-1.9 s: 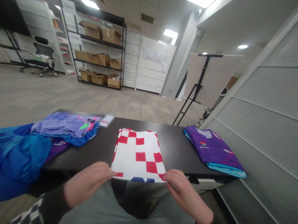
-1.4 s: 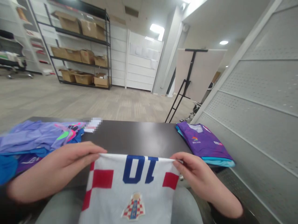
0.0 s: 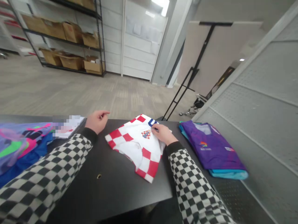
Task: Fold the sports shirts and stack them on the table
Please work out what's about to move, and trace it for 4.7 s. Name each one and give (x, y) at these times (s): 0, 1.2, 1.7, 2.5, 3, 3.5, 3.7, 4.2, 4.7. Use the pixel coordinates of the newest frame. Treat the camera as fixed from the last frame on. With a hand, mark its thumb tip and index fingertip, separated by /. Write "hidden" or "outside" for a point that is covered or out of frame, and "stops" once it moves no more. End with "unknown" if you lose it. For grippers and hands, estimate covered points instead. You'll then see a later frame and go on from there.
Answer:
red and white checkered jersey: (140, 144) (150, 168) outside (247, 124) (221, 148) (225, 153) (189, 125) stops
left hand: (107, 116)/(110, 114) (115, 210)/(122, 205) outside (276, 104)/(259, 104) (212, 164)/(209, 166) (214, 181)/(214, 182) (206, 189)/(212, 188) outside/(67, 222) outside
right hand: (154, 131)/(152, 131) (182, 201)/(172, 193) outside outside (247, 166)/(243, 166) (256, 181)/(246, 172) (232, 160)/(226, 147) (154, 150)/(154, 147) (155, 152)/(154, 150)

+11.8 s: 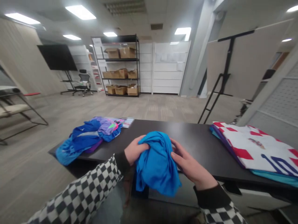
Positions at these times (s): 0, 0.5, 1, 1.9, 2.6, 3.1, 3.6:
bright blue marathon T-shirt: (157, 163) (159, 149) (157, 152) (162, 150) (156, 149) (160, 146) (157, 154)
left hand: (150, 147)/(154, 139) (156, 146)/(157, 140) (142, 130)/(141, 131) (130, 137)/(133, 136) (137, 148)/(137, 146) (130, 138)/(131, 138) (132, 133)/(131, 133)
right hand: (170, 151)/(165, 140) (173, 150)/(173, 142) (182, 143)/(183, 141) (192, 141)/(192, 142) (176, 154)/(173, 151) (171, 150)/(169, 140) (142, 184)/(136, 184)

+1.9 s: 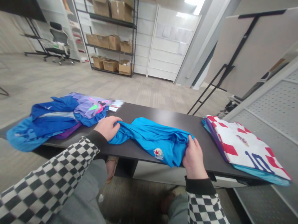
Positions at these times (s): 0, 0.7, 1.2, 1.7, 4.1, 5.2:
bright blue marathon T-shirt: (154, 141) (148, 139) (152, 136) (149, 147) (154, 216) (156, 146)
left hand: (119, 123)/(122, 122) (126, 137)/(127, 133) (118, 124)/(119, 124) (120, 120)/(120, 119) (92, 149)/(92, 148) (142, 109)/(140, 107)
right hand: (188, 134)/(187, 135) (168, 146)/(165, 142) (165, 143)/(163, 131) (128, 182)/(121, 180) (233, 182)/(231, 178) (187, 123)/(188, 123)

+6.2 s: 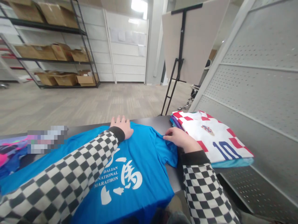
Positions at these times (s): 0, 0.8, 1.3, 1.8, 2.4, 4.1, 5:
bright blue marathon T-shirt: (128, 171) (140, 170) (141, 163) (143, 161) (135, 166) (111, 180) (118, 174)
left hand: (134, 129)/(131, 122) (161, 121)/(159, 117) (59, 168)/(68, 160) (74, 186)/(86, 165) (77, 211)/(88, 196) (53, 221)/(68, 214) (101, 165)/(103, 149)
right hand: (164, 138)/(165, 137) (184, 122)/(184, 122) (172, 118)/(172, 118) (185, 124)/(187, 126) (172, 133)/(172, 131) (95, 136)/(100, 131) (141, 132)/(141, 127)

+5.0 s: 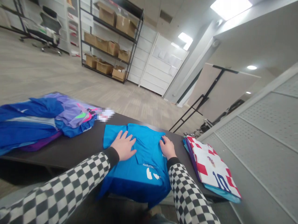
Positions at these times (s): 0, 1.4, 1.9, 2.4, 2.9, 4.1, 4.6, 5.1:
left hand: (136, 149)/(137, 139) (135, 150)/(135, 141) (164, 195)/(169, 189) (163, 201)/(161, 203) (151, 197)/(146, 202) (147, 196)/(141, 212) (143, 192)/(136, 204) outside

